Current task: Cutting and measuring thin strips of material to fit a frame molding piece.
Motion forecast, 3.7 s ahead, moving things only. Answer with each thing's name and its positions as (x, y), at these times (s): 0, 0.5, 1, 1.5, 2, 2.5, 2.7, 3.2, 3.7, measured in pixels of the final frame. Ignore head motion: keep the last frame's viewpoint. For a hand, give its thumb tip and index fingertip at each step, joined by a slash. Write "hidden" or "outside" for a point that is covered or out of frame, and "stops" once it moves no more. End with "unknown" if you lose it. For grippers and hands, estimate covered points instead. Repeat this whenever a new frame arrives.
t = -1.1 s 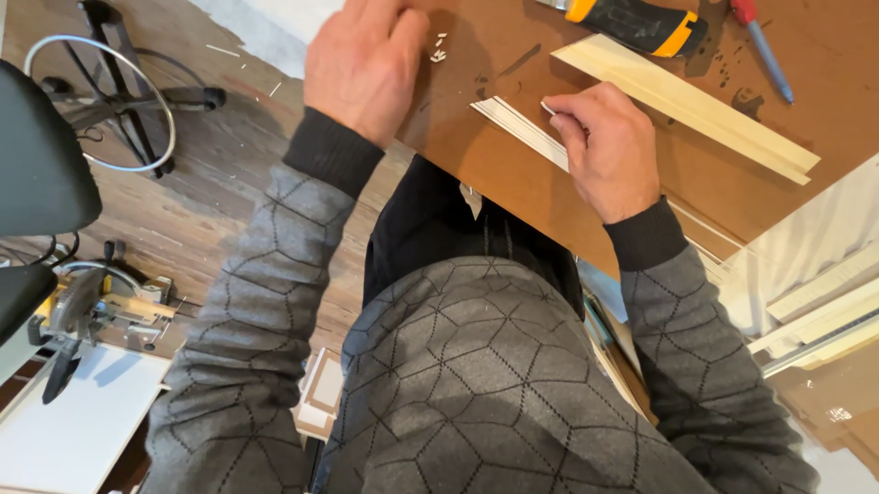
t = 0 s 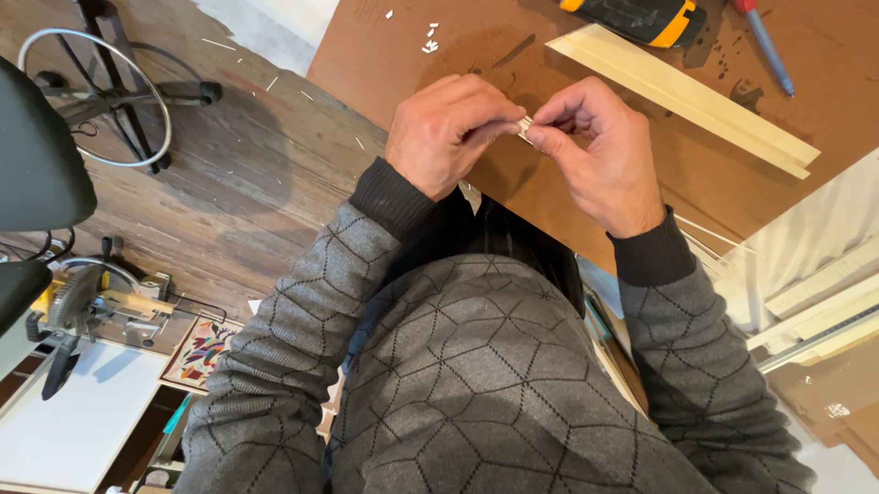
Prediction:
bunch of thin white strips: (597, 176) (596, 174) (566, 152) (584, 170) (589, 186) (587, 180) (593, 178) (598, 180) (619, 170)
single thin white strip: hidden hidden (601, 164) (622, 147) (617, 148) (617, 148) (617, 148) (622, 148) hidden
left hand: (513, 128)/(514, 113) (510, 124)/(508, 108) (501, 118)/(501, 105) (478, 86)/(472, 75) (475, 102)/(477, 85) (529, 189)/(539, 158) (513, 182)/(525, 148) (535, 148)/(550, 116) (543, 145)/(563, 120)
right hand: (534, 129)/(547, 118) (531, 131)/(542, 120) (543, 129)/(544, 118) (571, 105)/(584, 101) (620, 82)/(650, 37) (623, 37)/(639, 19) (591, 159)/(611, 138) (664, 172)/(676, 165) outside

